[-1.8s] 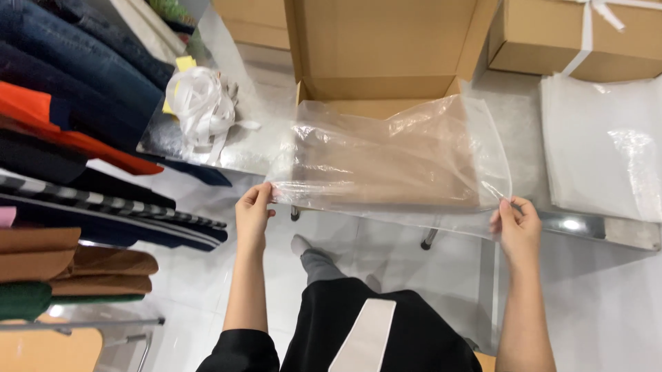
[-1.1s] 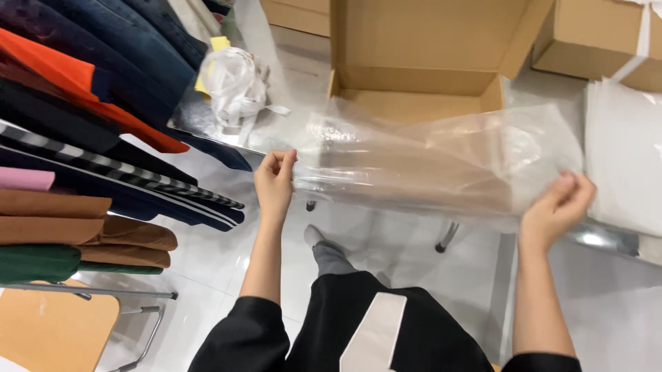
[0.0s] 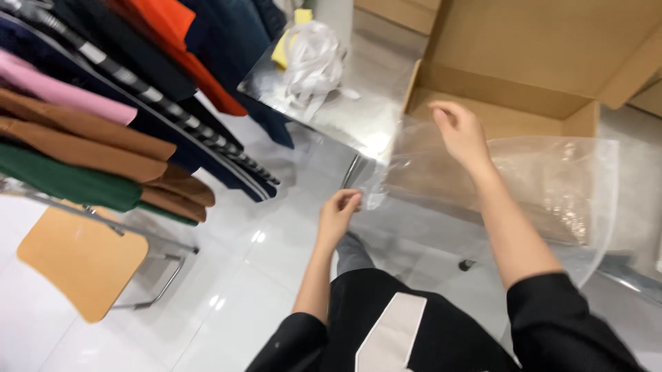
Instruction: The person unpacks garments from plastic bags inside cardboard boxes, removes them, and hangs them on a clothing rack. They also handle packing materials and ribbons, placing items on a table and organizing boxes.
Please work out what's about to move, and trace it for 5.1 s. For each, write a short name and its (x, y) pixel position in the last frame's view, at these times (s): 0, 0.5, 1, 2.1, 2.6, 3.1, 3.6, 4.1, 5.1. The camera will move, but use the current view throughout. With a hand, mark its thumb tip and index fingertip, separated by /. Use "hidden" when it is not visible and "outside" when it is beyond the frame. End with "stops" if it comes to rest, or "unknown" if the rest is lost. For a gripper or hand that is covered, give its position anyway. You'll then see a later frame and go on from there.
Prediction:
clear plastic bag: (491, 196) (477, 196) (473, 198) (473, 189) (489, 153) (470, 194) (460, 197) (452, 228) (423, 246)
left hand: (360, 196)/(359, 193) (356, 207)/(358, 208) (351, 215)/(350, 222) (386, 98)/(388, 100) (406, 20)/(411, 35) (350, 139)/(348, 131) (440, 281)/(433, 271) (431, 329)/(428, 340) (411, 343)/(406, 360)
right hand: (435, 110)/(429, 104) (382, 118)/(389, 126) (397, 77)/(397, 84) (623, 186)/(603, 191) (655, 169)/(633, 175) (613, 247)/(591, 235) (520, 278)/(506, 271) (453, 327)/(447, 317) (416, 341)/(408, 358)

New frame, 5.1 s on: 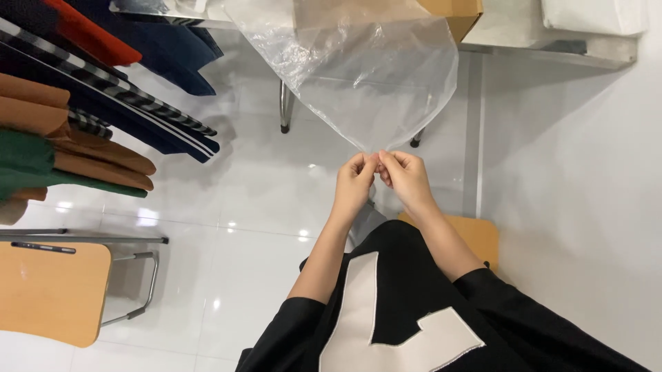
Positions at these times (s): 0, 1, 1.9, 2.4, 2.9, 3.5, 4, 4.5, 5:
clear plastic bag: (352, 57) (357, 72) (364, 55) (327, 11) (313, 7) outside outside (387, 82) (393, 69)
left hand: (377, 156)/(378, 171) (334, 173)/(336, 183) (307, 129)/(306, 120) (257, 21)/outside (246, 14)/outside (267, 7)/outside outside (255, 38)/outside (269, 37)/outside
right hand: (380, 152)/(378, 168) (463, 135)/(459, 143) (477, 66)/(463, 78) (436, 34)/(446, 19) (408, 31)/(408, 32) outside outside (537, 8)/(526, 7) (521, 21)/outside

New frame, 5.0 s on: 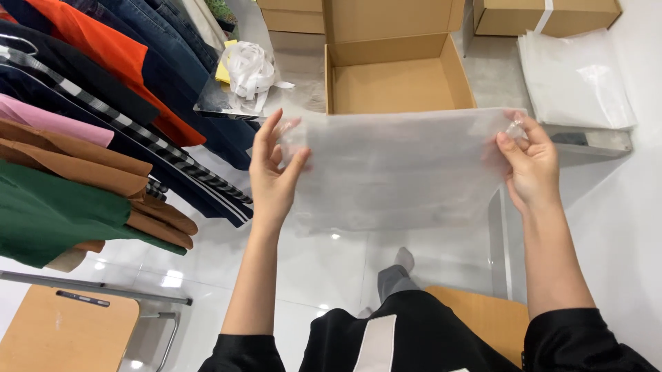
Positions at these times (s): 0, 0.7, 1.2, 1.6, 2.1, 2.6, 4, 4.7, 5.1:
clear plastic bag: (398, 168) (346, 224) (370, 167) (480, 125) (561, 100) (572, 80) (587, 87) (578, 82) (578, 78)
left hand: (307, 149)/(279, 112) (361, 174)/(355, 177) (324, 109)/(326, 114) (437, 102)/(432, 73) (520, 53)/(514, 54) (537, 49)/(546, 36) (580, 69)/(594, 69) (579, 66)/(597, 63) (575, 71)/(593, 68)
right hand: (499, 135)/(506, 114) (370, 181)/(372, 150) (438, 163)/(437, 171) (554, 144)/(549, 149) (644, 142)/(635, 145) (617, 129)/(625, 118) (562, 70)/(585, 68) (549, 107)/(586, 119) (571, 90)/(583, 91)

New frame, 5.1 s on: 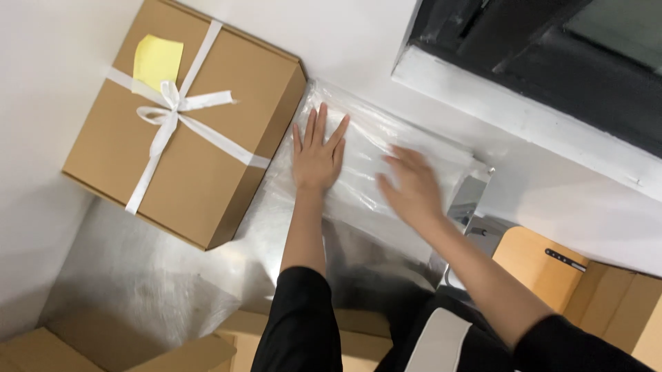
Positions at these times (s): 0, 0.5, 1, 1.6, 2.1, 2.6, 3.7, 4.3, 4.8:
plain cardboard box with hinged lid: (212, 351) (212, 351) (212, 351) (212, 351) (212, 351) (224, 368) outside outside outside
left hand: (343, 141)/(348, 117) (345, 142)/(345, 118) (322, 155)/(316, 130) (318, 203)/(292, 192) outside outside outside outside outside
right hand: (379, 179)/(383, 161) (387, 179)/(396, 145) (393, 184)/(405, 151) (376, 250)/(369, 208) (373, 239)/(355, 222) (244, 333)/(215, 330) (394, 352)/(390, 345) (394, 357)/(364, 349) (368, 333)/(355, 326)

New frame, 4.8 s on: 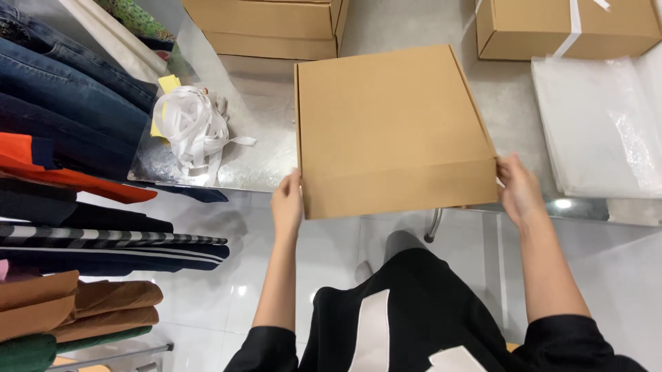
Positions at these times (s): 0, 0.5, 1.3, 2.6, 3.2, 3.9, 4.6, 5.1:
plain cardboard box with hinged lid: (391, 132) (423, 99) (422, 83) outside outside stops
cardboard box tied with white ribbon: (569, 26) (569, 26) (569, 26) (569, 26) (569, 26) (569, 26) (569, 26) (579, 0)
left hand: (300, 169)/(301, 174) (255, 124)/(285, 101) (276, 82)/(274, 51) outside outside outside (442, 79)/(431, 68) (499, 33)/(471, 54)
right hand: (507, 153)/(490, 153) (604, 98)/(565, 87) (609, 34)/(580, 20) outside outside outside (567, 57)/(576, 47) (607, 50)/(607, 65)

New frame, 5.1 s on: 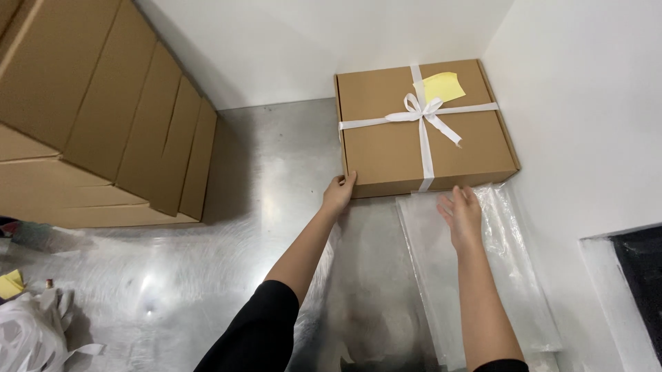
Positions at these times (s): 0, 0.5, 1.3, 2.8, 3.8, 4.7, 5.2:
cardboard box tied with white ribbon: (426, 126) (428, 128) (315, 214) (231, 359) (244, 349) stops
yellow sticky note: (442, 88) (442, 88) (442, 88) (332, 237) outside (8, 339) outside
left hand: (355, 168)/(342, 177) (350, 149)/(341, 181) (222, 292)/(237, 297) outside outside (14, 341)/outside outside
right hand: (457, 185)/(467, 189) (522, 156)/(493, 180) (378, 261)/(411, 255) (311, 258)/(316, 247) outside outside/(14, 363) (151, 357)/(147, 346)

